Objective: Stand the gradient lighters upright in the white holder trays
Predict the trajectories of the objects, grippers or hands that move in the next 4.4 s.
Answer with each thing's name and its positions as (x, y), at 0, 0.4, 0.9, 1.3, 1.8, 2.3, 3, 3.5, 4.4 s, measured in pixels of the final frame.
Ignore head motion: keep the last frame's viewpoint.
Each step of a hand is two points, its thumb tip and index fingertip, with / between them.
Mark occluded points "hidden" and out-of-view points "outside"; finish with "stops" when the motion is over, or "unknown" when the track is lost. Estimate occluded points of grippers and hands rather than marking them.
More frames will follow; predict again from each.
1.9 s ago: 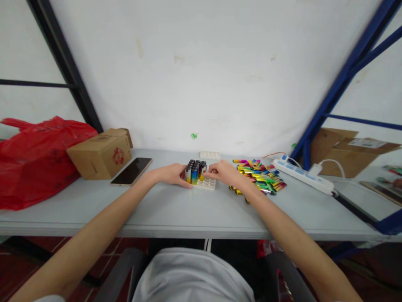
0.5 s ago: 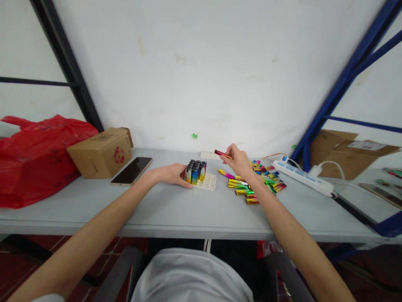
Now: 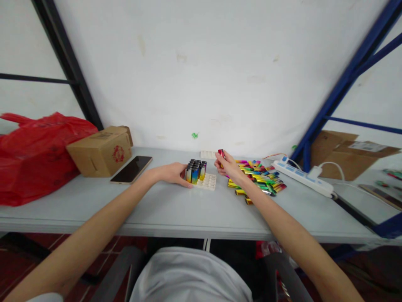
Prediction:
red-gold gradient lighter: (221, 158) (220, 163) (218, 165) (218, 163) (214, 160) (203, 174) stops
right hand: (216, 153)/(218, 159) (217, 156)/(222, 167) (215, 156)/(220, 168) (217, 152)/(218, 168) (210, 158)/(210, 160) (201, 174)/(205, 172) (199, 180)/(209, 180) (229, 162)/(231, 164) (259, 157)/(256, 157)

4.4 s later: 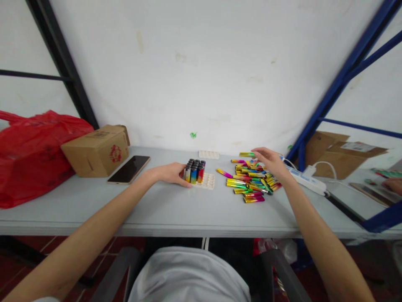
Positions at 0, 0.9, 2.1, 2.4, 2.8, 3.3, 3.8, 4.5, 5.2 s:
green-gold gradient lighter: (247, 154) (220, 161) (213, 166) (210, 171) (201, 177) stops
magenta-gold gradient lighter: (238, 161) (238, 161) (238, 161) (238, 161) (238, 161) (238, 161) (237, 160) (233, 164) (230, 157)
right hand: (256, 157)/(253, 157) (217, 153)/(220, 166) (212, 158)/(207, 166) (205, 170)/(207, 169) (201, 176)/(205, 173) (210, 164)/(215, 171) (237, 164)/(237, 162) (232, 164)/(232, 161) (228, 156)/(226, 159)

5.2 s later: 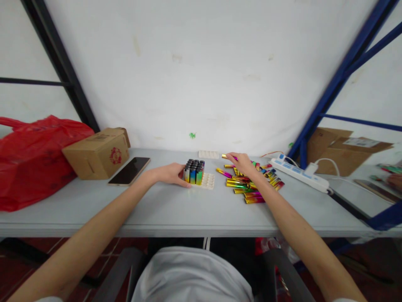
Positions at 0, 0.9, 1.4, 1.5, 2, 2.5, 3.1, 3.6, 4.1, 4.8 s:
magenta-gold gradient lighter: (230, 157) (227, 159) (225, 161) (225, 162) (219, 163) (211, 164) (208, 169) stops
magenta-gold gradient lighter: hidden hidden hidden hidden hidden hidden hidden (230, 167) (228, 156) (226, 157)
right hand: (227, 156)/(225, 159) (225, 150)/(229, 163) (223, 152)/(227, 165) (222, 154)/(226, 167) (218, 154)/(214, 167) (212, 163)/(212, 161) (211, 167)/(210, 165) (230, 168)/(226, 166) (227, 151)/(229, 157) (221, 155)/(223, 159)

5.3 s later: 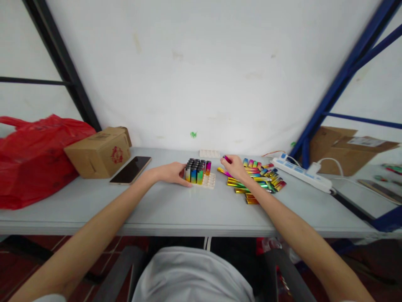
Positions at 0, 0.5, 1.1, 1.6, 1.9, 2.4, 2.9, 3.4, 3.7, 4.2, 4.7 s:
magenta-gold gradient lighter: (227, 159) (226, 162) (216, 169) (207, 170) stops
green-gold gradient lighter: (235, 185) (235, 185) (235, 185) (235, 185) (235, 185) (234, 185) (224, 157) (222, 161) (223, 162) stops
right hand: (221, 159)/(228, 166) (219, 162)/(225, 167) (212, 163)/(219, 171) (206, 171)/(213, 173) (226, 164)/(230, 169) (229, 186)/(230, 184) (224, 155)/(231, 155) (218, 160)/(221, 157) (218, 154)/(221, 164) (220, 158)/(226, 166) (219, 159)/(225, 167)

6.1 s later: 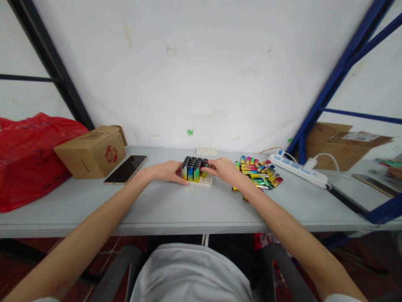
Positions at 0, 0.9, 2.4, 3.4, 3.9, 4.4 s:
blue-gold gradient lighter: (242, 160) (243, 161) (220, 154) (219, 157) stops
right hand: (201, 171)/(209, 173) (247, 176)/(243, 174) (216, 154)/(218, 154) (211, 156)/(218, 167) stops

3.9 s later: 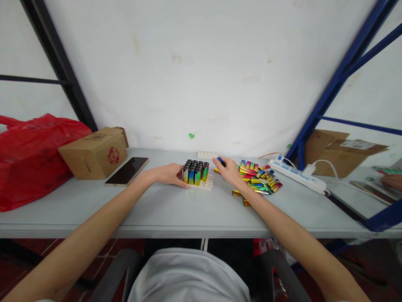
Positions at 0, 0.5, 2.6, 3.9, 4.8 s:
blue-gold gradient lighter: (221, 162) (222, 162) (204, 176) stops
red-gold gradient lighter: hidden hidden (246, 166) (223, 158) (223, 162)
right hand: (214, 159)/(220, 169) (214, 160)/(219, 168) (247, 171)/(244, 169) (221, 154)/(220, 161) (216, 159)/(223, 169)

